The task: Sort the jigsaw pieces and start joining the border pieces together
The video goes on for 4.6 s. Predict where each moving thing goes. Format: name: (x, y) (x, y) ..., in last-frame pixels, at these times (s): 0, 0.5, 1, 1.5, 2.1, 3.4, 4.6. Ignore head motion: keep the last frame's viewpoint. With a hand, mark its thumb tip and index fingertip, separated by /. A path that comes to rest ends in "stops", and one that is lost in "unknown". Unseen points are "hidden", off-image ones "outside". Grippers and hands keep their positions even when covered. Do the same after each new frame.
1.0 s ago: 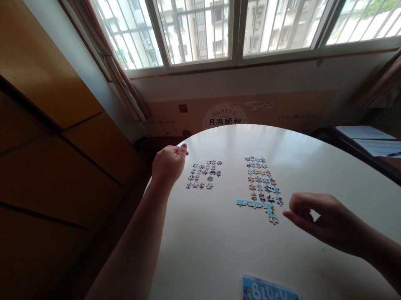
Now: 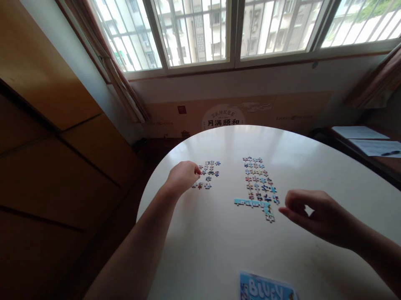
small pale patterned jigsaw piece: (195, 178) (195, 178) (195, 178) (195, 178) (195, 177) (265, 212) (281, 218)
left hand: (198, 177)/(200, 178) (190, 176)/(192, 177) (193, 181)/(193, 183) (195, 179)/(192, 181) (194, 181)/(194, 181) (264, 214)/(259, 208) (258, 217)/(268, 212)
right hand: (282, 211)/(297, 219) (282, 211)/(296, 218) (282, 211)/(296, 220) (280, 211)/(296, 220) (281, 212)/(295, 220) (274, 220)/(267, 214) (292, 220)/(285, 221)

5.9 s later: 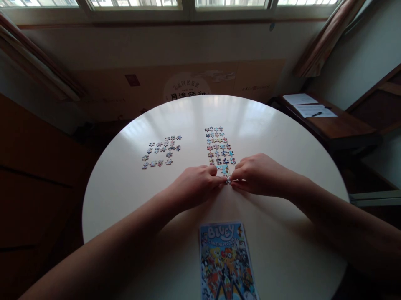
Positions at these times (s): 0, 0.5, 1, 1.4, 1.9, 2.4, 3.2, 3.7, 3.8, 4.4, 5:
left hand: (222, 184)/(226, 183) (220, 184)/(225, 183) (220, 184)/(225, 183) (217, 184)/(229, 183) (216, 184)/(229, 183) (212, 182)/(228, 183) (213, 185)/(230, 184) (195, 162)/(198, 163) (193, 162)/(196, 165) (197, 167)/(194, 170) (194, 170)/(197, 172)
right hand: (236, 182)/(241, 186) (238, 181)/(236, 186) (228, 179)/(234, 180) (232, 179)/(234, 180) (232, 178)/(234, 179) (232, 179)/(234, 179) (232, 180)/(236, 179) (232, 175)/(232, 174) (233, 174)/(233, 175) (231, 168)/(235, 170) (240, 179)/(228, 187)

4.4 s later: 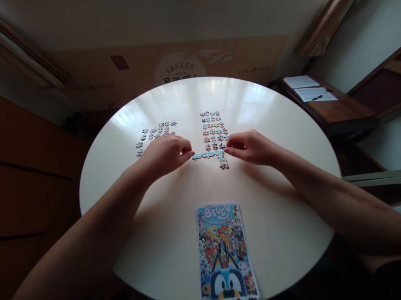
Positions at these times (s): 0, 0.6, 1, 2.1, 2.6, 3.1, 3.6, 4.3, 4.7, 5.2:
small dark blue patterned jigsaw piece: (162, 141) (162, 141) (162, 141) (162, 141) (161, 144) (161, 142) (205, 154) (215, 160) (213, 166) (212, 166)
left hand: (191, 153)/(189, 156) (189, 155)/(192, 157) (198, 159)/(192, 165) (152, 145)/(159, 143) (155, 146)/(159, 145) (156, 144)/(157, 146) (201, 159)/(197, 153) (214, 160)/(215, 157) (216, 155)/(208, 158) (217, 152)/(208, 156)
right hand: (226, 152)/(230, 154) (235, 162)/(223, 171) (229, 168)/(221, 173) (232, 165)/(226, 171) (231, 165)/(224, 172) (228, 164)/(221, 170) (226, 153)/(215, 154) (218, 168)/(216, 169) (213, 174)/(215, 170) (211, 172)/(215, 170)

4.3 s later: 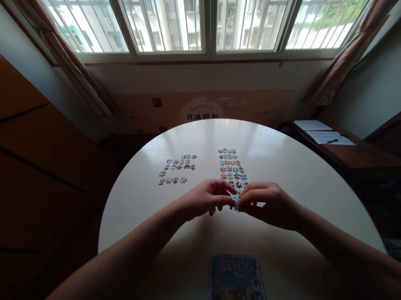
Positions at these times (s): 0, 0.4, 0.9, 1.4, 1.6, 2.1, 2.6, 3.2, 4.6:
small dark blue patterned jigsaw piece: (236, 200) (233, 206) (232, 206) (249, 209) (250, 213) (260, 191) (244, 212) stops
left hand: (237, 201)/(237, 197) (240, 197)/(230, 197) (241, 195)/(230, 195) (234, 204)/(235, 203) (235, 208)/(240, 208) (229, 201)/(231, 205) (226, 213)/(241, 214) (229, 212)/(242, 217) (229, 210)/(244, 212)
right hand: (240, 210)/(239, 211) (235, 216)/(238, 211) (233, 213)/(238, 212) (253, 216)/(251, 216) (257, 217)/(252, 218) (265, 194)/(259, 192) (251, 216)/(245, 215) (246, 218)/(243, 218) (250, 216)/(243, 216)

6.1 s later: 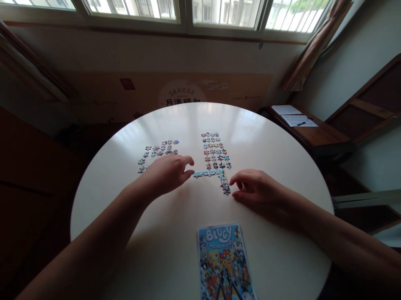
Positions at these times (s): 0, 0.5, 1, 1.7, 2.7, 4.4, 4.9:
left hand: (192, 171)/(192, 167) (196, 178)/(197, 172) (197, 178)/(197, 175) (196, 179)/(197, 175) (198, 179)/(199, 174) (117, 129)/(130, 134) (133, 139)/(140, 137)

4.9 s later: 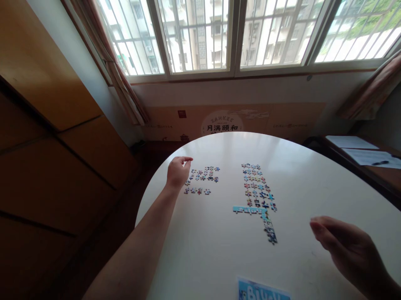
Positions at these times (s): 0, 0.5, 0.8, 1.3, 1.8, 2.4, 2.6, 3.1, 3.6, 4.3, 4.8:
small multicoloured jigsaw piece: (211, 173) (211, 173) (211, 173) (213, 174) (231, 187) (231, 192) (231, 190) (230, 190) (267, 218) (277, 244) (275, 241)
left hand: (189, 161)/(193, 160) (194, 167)/(197, 166) (195, 166)/(198, 166) (214, 175)/(214, 174) (231, 188)/(231, 188) (231, 192)/(225, 190) (229, 192)/(224, 193) (227, 192)/(224, 191) (264, 217)/(260, 215) (267, 235)/(274, 236) (261, 232)/(275, 242)

